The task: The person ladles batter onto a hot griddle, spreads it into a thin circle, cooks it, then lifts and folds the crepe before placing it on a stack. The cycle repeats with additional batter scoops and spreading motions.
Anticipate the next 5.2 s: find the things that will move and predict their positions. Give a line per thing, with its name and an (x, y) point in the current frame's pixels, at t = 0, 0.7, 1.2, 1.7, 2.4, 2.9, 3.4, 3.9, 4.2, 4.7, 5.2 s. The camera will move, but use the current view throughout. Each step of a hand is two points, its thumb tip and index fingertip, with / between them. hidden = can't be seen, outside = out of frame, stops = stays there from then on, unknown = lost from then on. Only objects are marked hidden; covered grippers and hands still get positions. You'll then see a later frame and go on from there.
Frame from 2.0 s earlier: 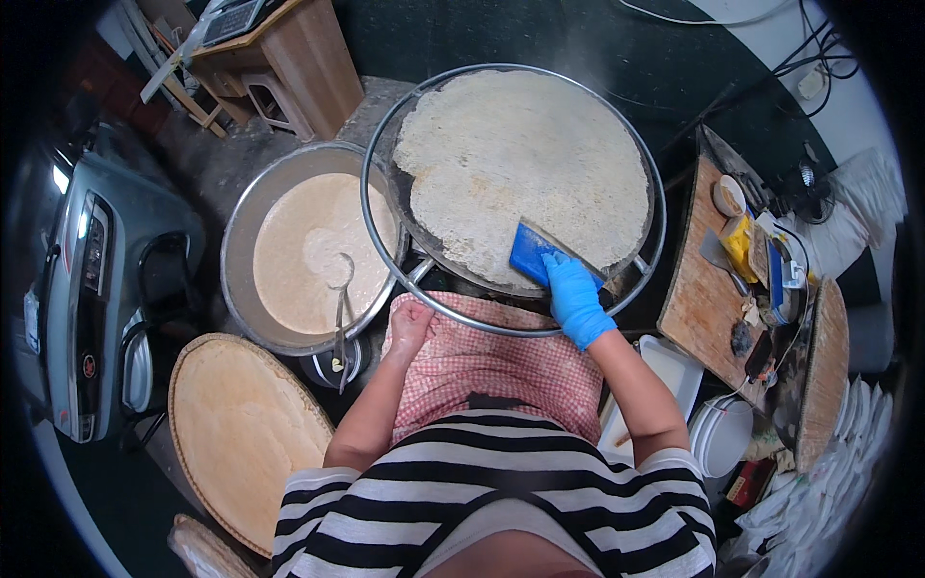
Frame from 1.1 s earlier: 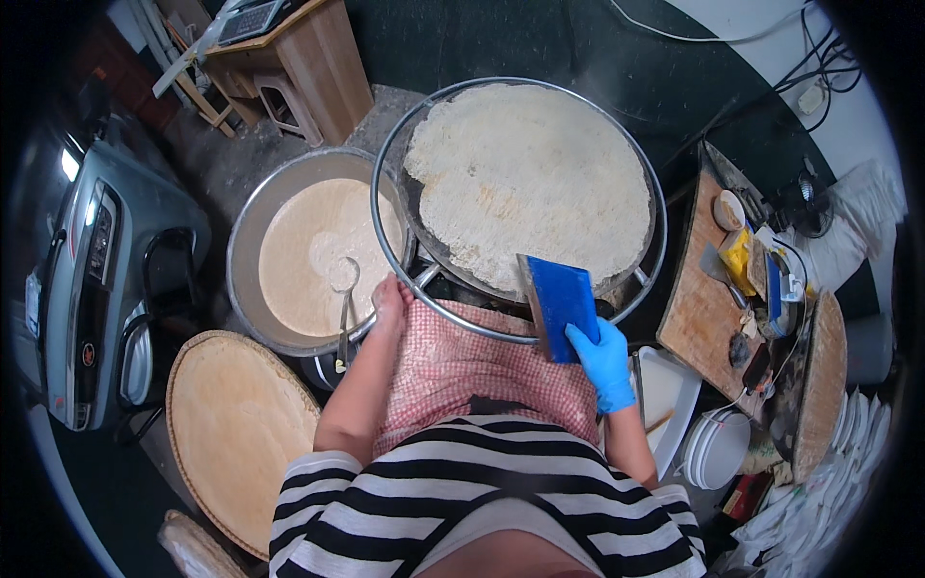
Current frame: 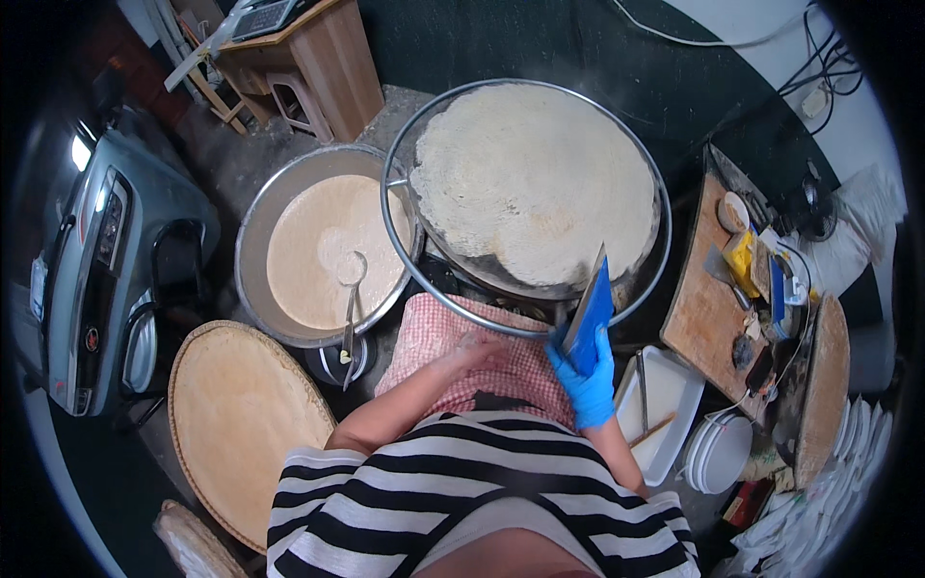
blue scraper with metal blade: (590, 315) (576, 285) (561, 244) (558, 248) (519, 231) (498, 234) (469, 241) (524, 241) (558, 266) (478, 295) (455, 273)
left hand: (503, 339)/(506, 348) (553, 394)/(558, 390) (554, 374)/(557, 376) (550, 383)/(546, 380) (533, 328)/(548, 317) (535, 332)/(546, 321) (538, 336)/(545, 320) (553, 363)/(560, 345) (462, 317)/(464, 317) (458, 296)/(461, 298) (429, 269)/(434, 276)
right hand: (594, 329)/(576, 321) (588, 294)/(561, 287) (532, 282)/(555, 255) (559, 270)/(558, 256) (515, 250)/(511, 245) (495, 258)/(495, 253) (481, 270)/(495, 272) (526, 268)/(529, 260) (562, 294)/(564, 280) (512, 311)/(498, 292) (480, 288)/(473, 273)

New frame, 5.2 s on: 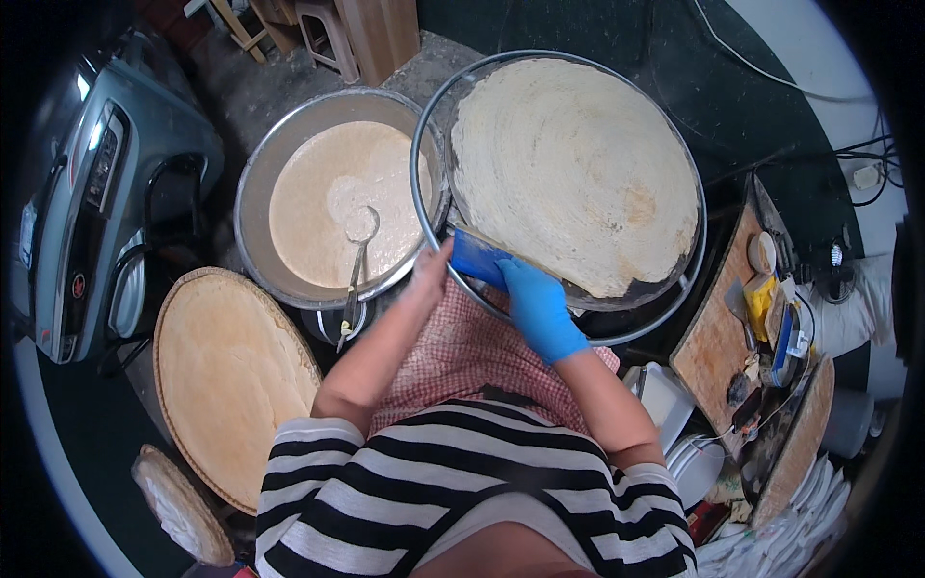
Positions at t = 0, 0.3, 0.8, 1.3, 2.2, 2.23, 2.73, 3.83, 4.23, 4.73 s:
blue scraper with metal blade: (484, 260) (473, 234) (468, 203) (463, 179) (471, 158) (470, 157) (499, 148) (537, 145) (532, 177) (523, 222)
large thin crepe: (572, 173) (573, 173) (575, 168) (580, 165) (585, 159) (586, 160) (600, 152) (613, 149) (602, 141) (596, 146)
left hand: (450, 243)/(453, 250) (465, 264)/(476, 276) (442, 230)/(448, 236) (447, 236)/(453, 247) (487, 282)/(493, 294) (475, 271)/(483, 283) (473, 276)/(480, 287) (482, 316)/(493, 324) (472, 317)/(483, 324) (472, 317)/(482, 325)
right hand: (508, 282)/(503, 264) (495, 258)/(489, 239) (491, 224)/(487, 214) (486, 194)/(486, 191) (497, 173)/(493, 167) (498, 173)/(493, 167) (523, 162)/(521, 160) (561, 144)/(571, 134) (575, 149)/(582, 134) (592, 188)/(598, 170)

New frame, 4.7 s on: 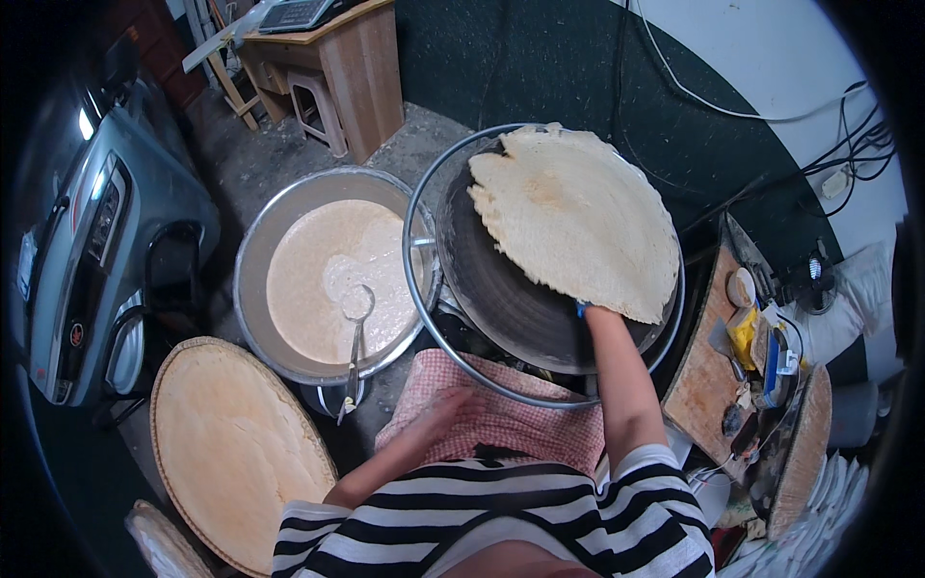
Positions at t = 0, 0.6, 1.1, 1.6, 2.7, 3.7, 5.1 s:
blue scraper with metal blade: (512, 298) (505, 353) (505, 358) (556, 370) (669, 356) (650, 306) (623, 316)
large thin crepe: (575, 220) (556, 241) (556, 241) (560, 255) (542, 317) (237, 493) (261, 471)
left hand: (469, 389)/(479, 395) (443, 360)/(451, 360) (422, 327)/(415, 311) (443, 316)/(449, 259) (537, 253)/(522, 243) (272, 550)/(277, 561) (335, 489)/(338, 488)
right hand: (573, 258)/(578, 240) (511, 378)/(506, 352) (512, 379)/(505, 355) (559, 389)/(557, 370) (662, 383)/(674, 371) (650, 340)/(663, 318) (625, 351)/(640, 326)

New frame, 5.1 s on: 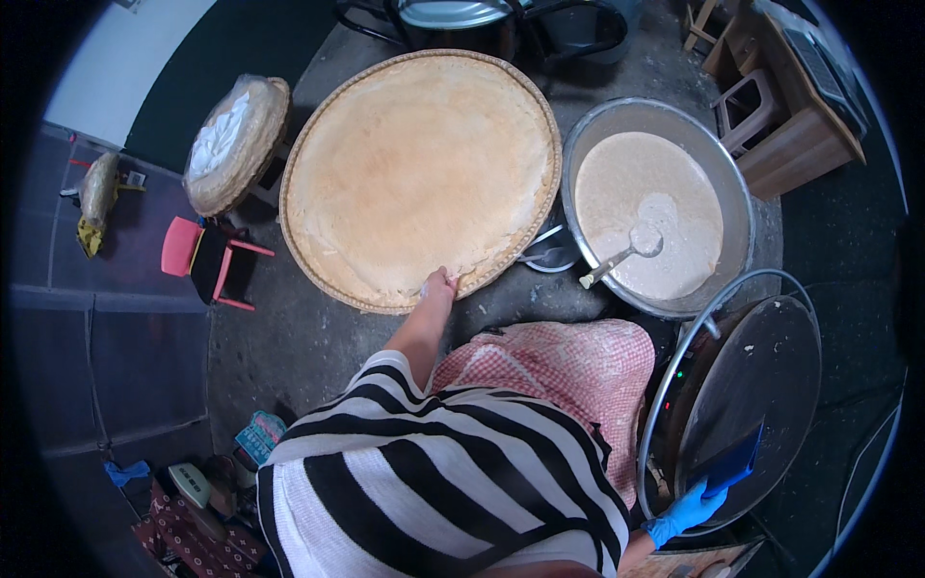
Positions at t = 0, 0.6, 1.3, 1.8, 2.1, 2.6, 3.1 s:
blue scraper with metal blade: (733, 462) (713, 466) (709, 429) (757, 418) (739, 497) (739, 270) (666, 549)
large thin crepe: (419, 185) (423, 163) stops
metal ladle: (622, 256) (622, 256) (622, 256) (622, 256) (622, 256) (631, 235) (615, 232)
left hand: (440, 266)/(442, 268) (446, 279)/(451, 288) (552, 270)/(549, 267) (559, 274)/(558, 269) (563, 277)/(562, 273) (582, 261)/(581, 257) (583, 244)/(580, 244)
right hand: (708, 478)/(726, 480) (693, 482)/(705, 481) (710, 435)/(711, 434) (754, 428)/(753, 429) (742, 497)/(739, 498) (747, 293)/(747, 293) (668, 558)/(659, 557)

